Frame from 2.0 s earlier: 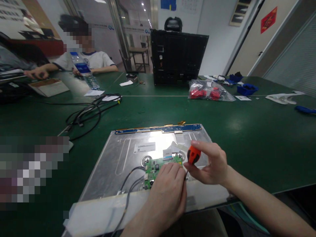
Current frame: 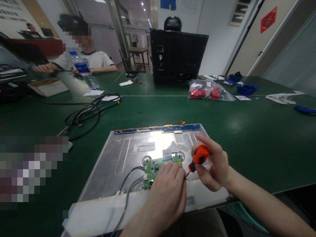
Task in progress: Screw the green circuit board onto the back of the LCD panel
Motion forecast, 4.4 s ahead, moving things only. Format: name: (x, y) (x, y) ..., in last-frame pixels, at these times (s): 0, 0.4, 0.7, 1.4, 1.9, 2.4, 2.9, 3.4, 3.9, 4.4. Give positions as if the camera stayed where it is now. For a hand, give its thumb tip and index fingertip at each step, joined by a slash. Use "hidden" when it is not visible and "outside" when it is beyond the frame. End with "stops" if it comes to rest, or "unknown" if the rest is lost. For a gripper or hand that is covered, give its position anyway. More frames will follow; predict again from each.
orange and black screwdriver: (198, 158) (196, 159) (198, 160) (198, 158) (198, 159) (195, 158) (203, 160) (202, 154) (204, 154) (205, 171)
left hand: (182, 182)/(188, 182) (183, 181)/(188, 181) (182, 182)/(188, 183) (182, 179)/(187, 181) (182, 180)/(186, 182) (182, 180)/(187, 181) (183, 180)/(187, 182) (183, 182)/(189, 179) (136, 186)/(136, 170) (105, 191)/(107, 168)
right hand: (199, 167)/(197, 136) (187, 166)/(190, 142) (193, 165)/(191, 141) (193, 167)/(202, 140) (195, 166)/(199, 144) (191, 165)/(193, 143) (197, 165)/(209, 147) (197, 158)/(206, 141) (204, 155)/(198, 153) (204, 171)/(197, 162)

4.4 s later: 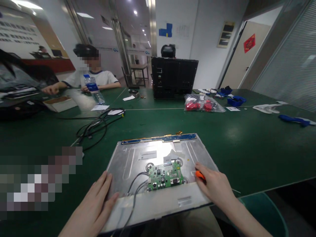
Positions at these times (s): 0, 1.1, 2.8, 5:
orange and black screwdriver: (200, 175) (224, 150) (246, 143) (249, 148)
silver LCD panel with green circuit board: (158, 176) (206, 157) (225, 149) (244, 144)
left hand: (113, 195)/(114, 175) (184, 199)/(172, 163) (209, 175)/(196, 151) (230, 169)/(221, 150)
right hand: (200, 175)/(194, 167) (221, 150)/(221, 153) (238, 143)/(240, 145) (245, 149)/(246, 149)

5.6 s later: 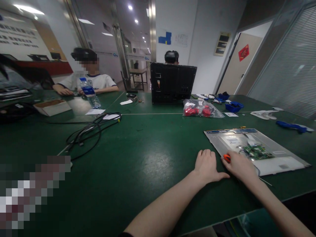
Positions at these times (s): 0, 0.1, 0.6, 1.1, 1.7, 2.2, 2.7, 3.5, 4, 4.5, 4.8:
orange and black screwdriver: (227, 158) (232, 155) hidden hidden (188, 175) (158, 189) (206, 180) (211, 191) (209, 175) (158, 143) (162, 146)
silver LCD panel with green circuit board: (248, 149) (255, 147) hidden hidden (225, 162) (210, 169) (187, 172) (160, 181) (157, 184) stops
left hand: (231, 177)/(215, 158) (228, 180)/(216, 164) (209, 214)/(202, 190) (201, 215)/(199, 188) (176, 164)/(178, 156) (172, 164)/(174, 154) (148, 172)/(151, 158) (132, 162)/(125, 168) (142, 161)/(136, 168) (138, 177)/(139, 176) (141, 174)/(141, 175)
right hand: (223, 157)/(227, 159) (231, 155)/(234, 156) unknown

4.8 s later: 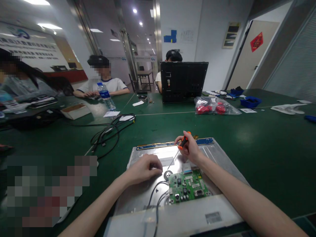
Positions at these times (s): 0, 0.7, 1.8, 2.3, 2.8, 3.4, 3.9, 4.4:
orange and black screwdriver: (182, 145) (179, 145) (179, 145) (180, 144) (180, 144) (179, 140) (179, 139) (180, 137)
left hand: (161, 173)/(161, 174) (169, 175)/(169, 177) (168, 174)/(170, 178) stops
right hand: (182, 129)/(177, 145) (178, 131)/(173, 144) (177, 129)/(173, 144) (179, 127)/(175, 142) (176, 130)/(177, 139) (172, 136)/(176, 133) (173, 134)/(176, 129) (174, 134)/(181, 127)

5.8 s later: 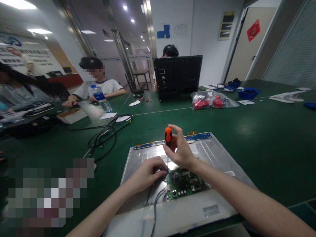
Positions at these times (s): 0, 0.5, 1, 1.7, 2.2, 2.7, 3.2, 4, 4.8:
orange and black screwdriver: (168, 140) (166, 141) (163, 146) stops
right hand: (163, 147)/(167, 127) (162, 149)/(165, 129) (160, 156)/(161, 134) (160, 157)/(159, 135) (163, 155)/(159, 136) (163, 155)/(161, 135) (161, 155)/(160, 135) (162, 156)/(160, 135) (163, 158)/(160, 135)

